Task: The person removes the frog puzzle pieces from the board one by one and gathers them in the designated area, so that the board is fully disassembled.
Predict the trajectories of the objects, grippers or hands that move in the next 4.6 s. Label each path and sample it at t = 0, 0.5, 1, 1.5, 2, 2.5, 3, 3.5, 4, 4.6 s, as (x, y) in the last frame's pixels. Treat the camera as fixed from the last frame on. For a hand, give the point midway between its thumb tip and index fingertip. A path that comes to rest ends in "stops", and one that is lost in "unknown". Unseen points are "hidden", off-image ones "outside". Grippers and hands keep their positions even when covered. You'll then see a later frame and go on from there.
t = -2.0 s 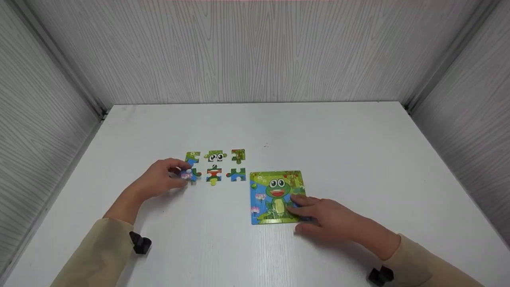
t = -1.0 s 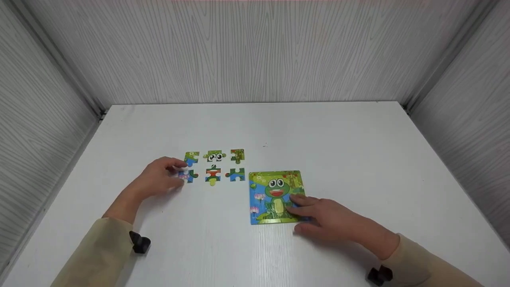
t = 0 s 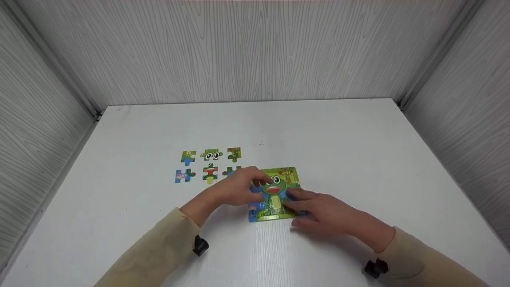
left hand: (264, 187) (281, 193) (285, 193) (285, 196) (286, 196) (285, 196) (287, 195) (287, 192) (287, 188) (286, 185)
right hand: (285, 209) (299, 214) stops

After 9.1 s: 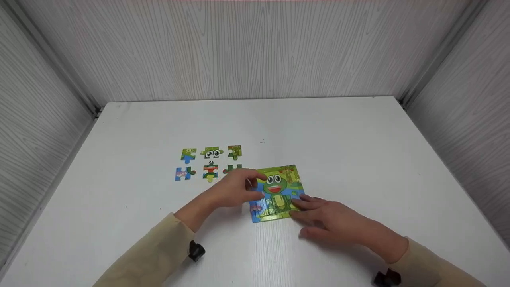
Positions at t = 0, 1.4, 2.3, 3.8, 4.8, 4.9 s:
left hand: (262, 185) (272, 200) stops

